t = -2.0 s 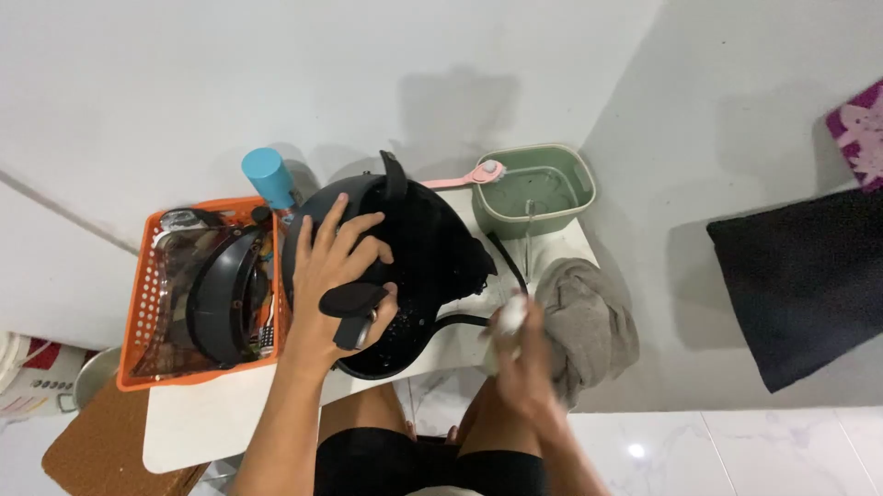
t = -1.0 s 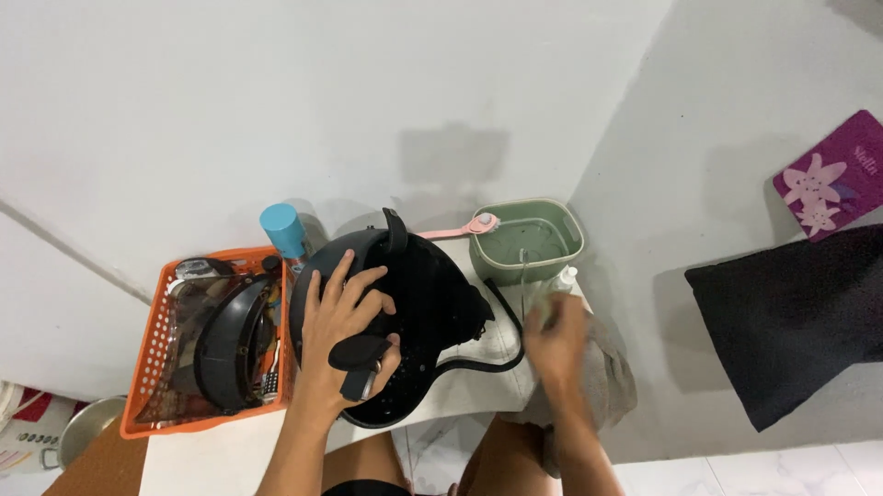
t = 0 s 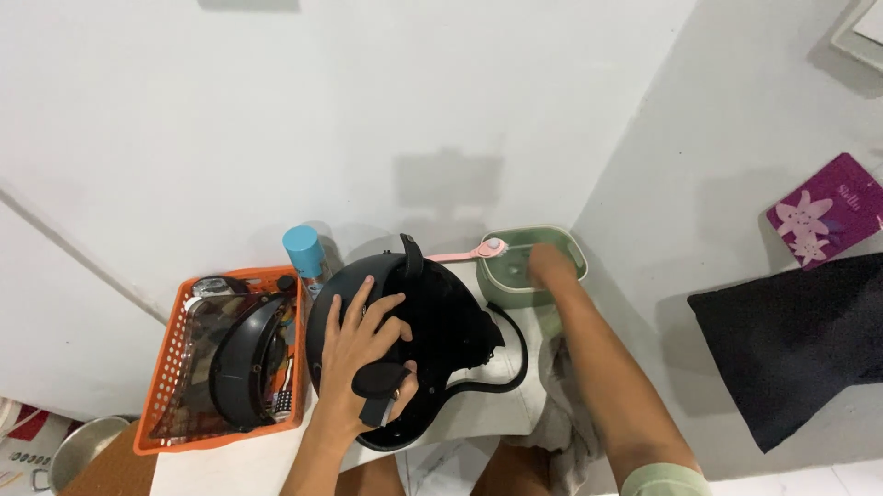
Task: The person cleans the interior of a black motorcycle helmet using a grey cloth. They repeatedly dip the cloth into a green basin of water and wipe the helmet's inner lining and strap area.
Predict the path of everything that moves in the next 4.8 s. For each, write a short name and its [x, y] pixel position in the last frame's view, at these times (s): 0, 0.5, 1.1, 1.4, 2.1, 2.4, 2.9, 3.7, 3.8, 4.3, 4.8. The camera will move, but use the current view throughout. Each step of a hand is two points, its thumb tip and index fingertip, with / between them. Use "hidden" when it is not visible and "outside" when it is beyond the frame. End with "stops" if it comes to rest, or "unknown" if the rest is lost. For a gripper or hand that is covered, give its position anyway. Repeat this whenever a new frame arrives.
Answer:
thin clear toothbrush: [534, 286] [528, 300] hidden hidden [459, 382] [462, 394] [459, 404] hidden hidden hidden hidden
left hand: [406, 365]/[405, 349] [417, 343]/[402, 337] [433, 347]/[420, 321] [423, 355]/[409, 332] [444, 339]/[423, 305] [433, 337]/[424, 324] [433, 368]/[416, 349] [443, 339]/[425, 329] [444, 342]/[426, 328] [459, 347]/[434, 316] [447, 353]/[424, 347]
right hand: [541, 274]/[536, 275] [548, 315]/[541, 306] [436, 384]/[434, 394] [456, 414]/[445, 422] [467, 394]/[461, 392] [469, 406]/[459, 408] [473, 424]/[461, 418] [443, 386]/[443, 394] [427, 409]/[420, 405] [453, 394]/[456, 406] [418, 432]/[406, 438]

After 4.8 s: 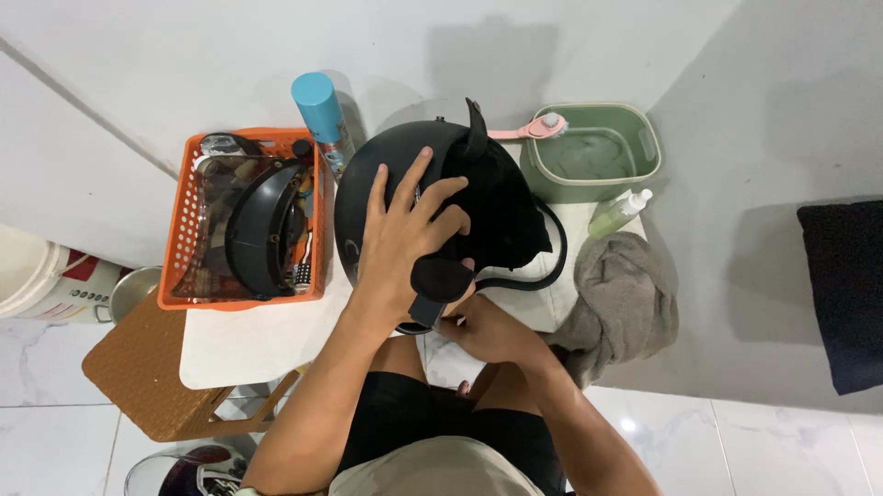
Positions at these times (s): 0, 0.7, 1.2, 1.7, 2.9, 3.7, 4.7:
left hand: [486, 248]/[460, 237] [481, 245]/[459, 222] [481, 260]/[466, 214] [485, 233]/[467, 201] [475, 246]/[462, 222] [494, 240]/[488, 216] [488, 259]/[497, 195]
right hand: [442, 321]/[429, 324] [473, 309]/[472, 311] [463, 284]/[467, 300] [440, 304]/[429, 292] [441, 314]/[434, 336] [469, 283]/[470, 298] [490, 295]/[489, 291]

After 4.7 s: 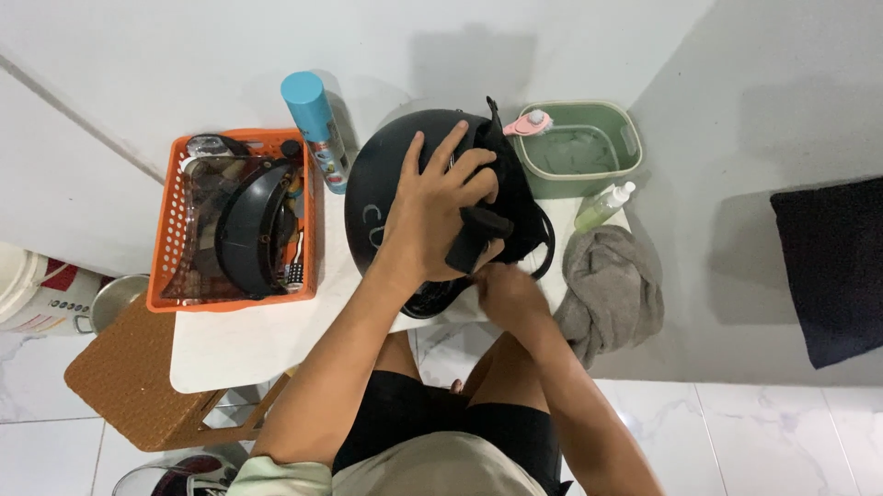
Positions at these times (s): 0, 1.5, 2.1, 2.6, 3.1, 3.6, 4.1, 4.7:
left hand: [481, 253]/[488, 190] [497, 230]/[474, 205] [499, 227]/[475, 205] [506, 236]/[480, 215] [494, 251]/[476, 224] [491, 227]/[478, 193] [501, 229]/[482, 196] [508, 222]/[485, 194]
right hand: [483, 291]/[481, 286] [483, 290]/[480, 295] [450, 302]/[449, 306] [459, 310]/[455, 311] [491, 314]/[490, 322] [481, 301]/[485, 314] [467, 285]/[470, 302] [453, 300]/[442, 287]

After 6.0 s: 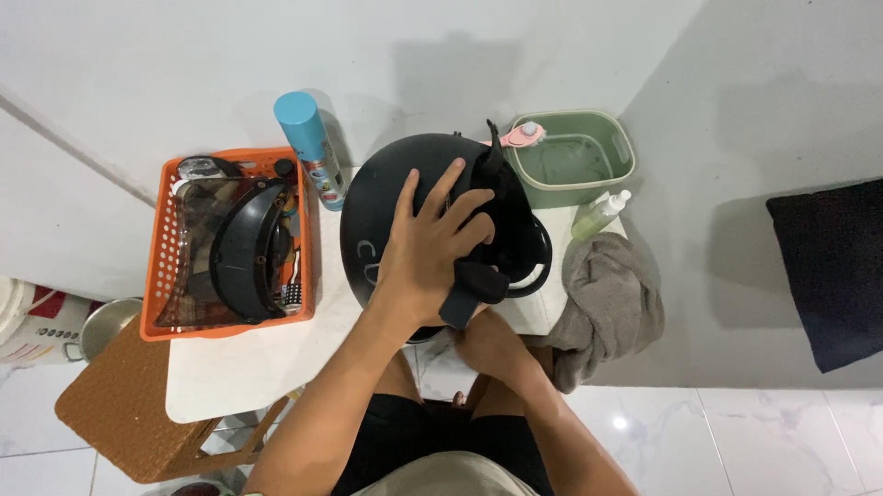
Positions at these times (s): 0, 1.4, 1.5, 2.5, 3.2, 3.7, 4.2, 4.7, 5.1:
black motorcycle helmet: [439, 233] [437, 229] [435, 229] [410, 276] [416, 270] stops
left hand: [485, 237]/[489, 220] [509, 240]/[494, 202] [511, 236]/[497, 199] [436, 262]/[422, 273] [491, 253]/[471, 226] [482, 261]/[465, 233] [485, 257]/[470, 234] [503, 258]/[485, 235] [501, 253]/[486, 231]
right hand: [453, 327]/[452, 315] [443, 322]/[436, 331] [438, 326]/[426, 329] [427, 375]/[404, 374] [468, 337]/[464, 337] [462, 328]/[466, 343] [499, 321]/[492, 324] [499, 303]/[500, 310] [493, 308]/[492, 312]

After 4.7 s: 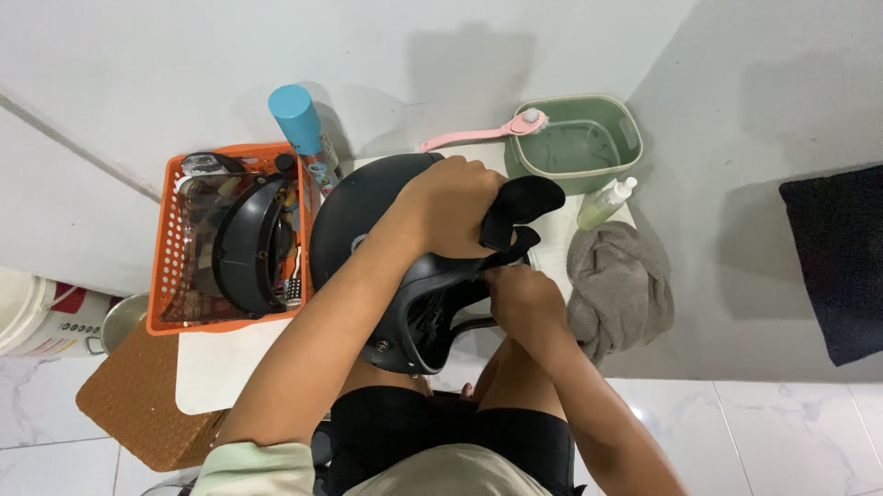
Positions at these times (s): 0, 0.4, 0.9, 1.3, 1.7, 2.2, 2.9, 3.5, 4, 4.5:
left hand: [499, 247]/[480, 224] [496, 241]/[481, 220] [484, 242]/[473, 216] [483, 257]/[480, 215] [478, 259]/[468, 229] [497, 251]/[467, 236] [490, 257]/[478, 229] [499, 247]/[467, 236] [495, 249]/[469, 236] [486, 259]/[467, 233]
right hand: [500, 293]/[501, 300] [494, 298]/[494, 302] [479, 313]/[483, 326] [424, 325]/[418, 331] [473, 320]/[477, 337] [491, 325]/[488, 332] [491, 329]/[498, 345] [489, 345]/[474, 343] [494, 352]/[493, 356] [502, 340]/[505, 331]

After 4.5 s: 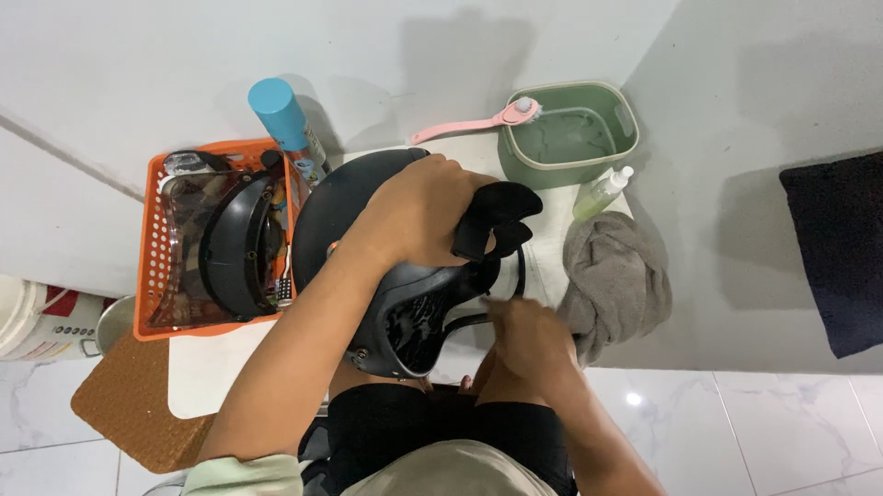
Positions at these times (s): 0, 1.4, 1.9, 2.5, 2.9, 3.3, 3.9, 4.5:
left hand: [480, 255]/[460, 228] [474, 246]/[452, 222] [465, 243]/[442, 220] [473, 243]/[445, 222] [476, 248]/[456, 222] [476, 242]/[460, 223] [481, 215]/[463, 200] [488, 208]/[461, 203]
right hand: [499, 335]/[502, 326] [459, 330]/[466, 339] [454, 300]/[459, 318] [445, 334]/[450, 353] [480, 334]/[471, 339] [479, 311]/[482, 328] [451, 320]/[461, 328] [477, 293]/[477, 305]

